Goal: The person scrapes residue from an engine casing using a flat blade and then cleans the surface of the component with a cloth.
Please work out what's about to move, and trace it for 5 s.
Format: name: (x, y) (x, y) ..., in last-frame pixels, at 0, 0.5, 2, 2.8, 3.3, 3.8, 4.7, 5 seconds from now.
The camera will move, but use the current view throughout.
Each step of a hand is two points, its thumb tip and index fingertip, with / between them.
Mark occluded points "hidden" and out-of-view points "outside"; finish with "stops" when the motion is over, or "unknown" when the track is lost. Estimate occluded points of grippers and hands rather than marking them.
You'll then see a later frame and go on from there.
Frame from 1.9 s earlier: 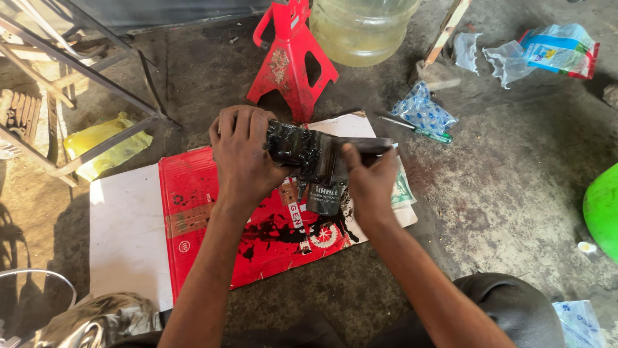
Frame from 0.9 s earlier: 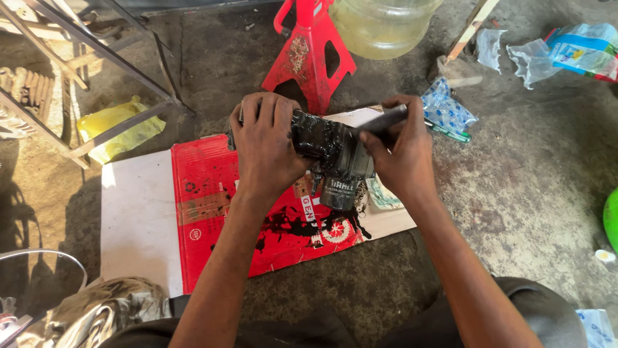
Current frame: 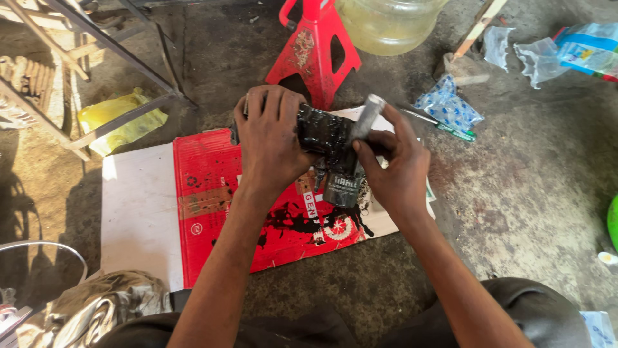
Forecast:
flat dark scraper blade: (363, 124) (350, 123) (367, 137) (373, 131) (372, 126) (362, 125) (383, 162) (381, 157)
left hand: (313, 144)/(301, 103) (316, 143)/(302, 102) (312, 140)/(300, 100) (310, 140)/(298, 102) (315, 141)/(301, 103) (310, 138)/(299, 103) (329, 150)/(313, 99) (329, 149)/(313, 101)
right hand: (356, 143)/(383, 95) (352, 143)/(363, 91) (356, 150)/(382, 103) (357, 148)/(387, 104) (363, 143)/(387, 100) (357, 142)/(369, 95) (381, 164)/(380, 167) (381, 155)/(378, 171)

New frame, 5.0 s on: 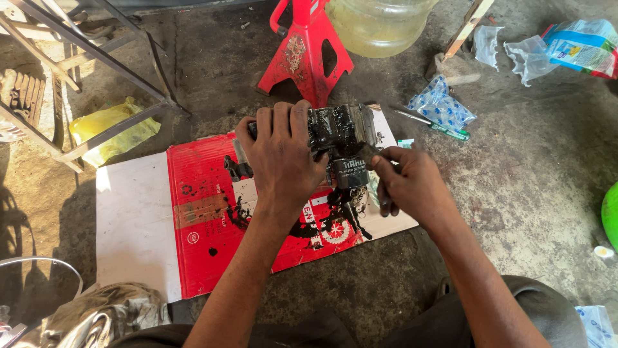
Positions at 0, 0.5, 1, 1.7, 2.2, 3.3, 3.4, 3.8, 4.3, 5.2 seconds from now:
flat dark scraper blade: (375, 159) (361, 152) (360, 147) (362, 154) (360, 151) (363, 148) (359, 143) (361, 142) (355, 139) (362, 149)
right hand: (374, 158)/(372, 173) (358, 163)/(368, 163) (355, 153)/(363, 156) (361, 156)/(364, 176) (354, 155)/(353, 180) (361, 155)/(369, 162) (361, 149)/(368, 158) (363, 147)/(372, 160) (352, 143)/(360, 157) (359, 154)/(360, 170)

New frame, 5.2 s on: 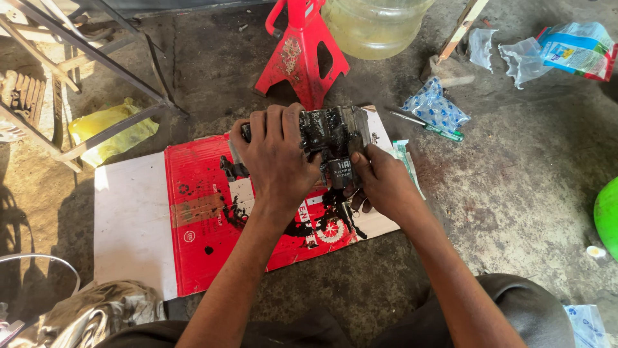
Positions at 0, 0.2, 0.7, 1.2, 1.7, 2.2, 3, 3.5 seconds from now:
flat dark scraper blade: (356, 150) (352, 149) (344, 149) (348, 155) (347, 145) (344, 149) (352, 149) (438, 140)
left hand: (314, 150)/(297, 108) (312, 150)/(297, 109) (316, 148)/(297, 108) (313, 151)/(296, 108) (314, 151)/(297, 109) (313, 151)/(297, 108) (311, 148)/(295, 110) (327, 164)/(299, 110)
right hand: (353, 155)/(354, 171) (349, 154)/(359, 164) (343, 153)/(339, 173) (343, 158)/(344, 174) (342, 148)/(343, 161) (347, 148)/(338, 166) (355, 143)/(341, 167) (436, 134)/(429, 144)

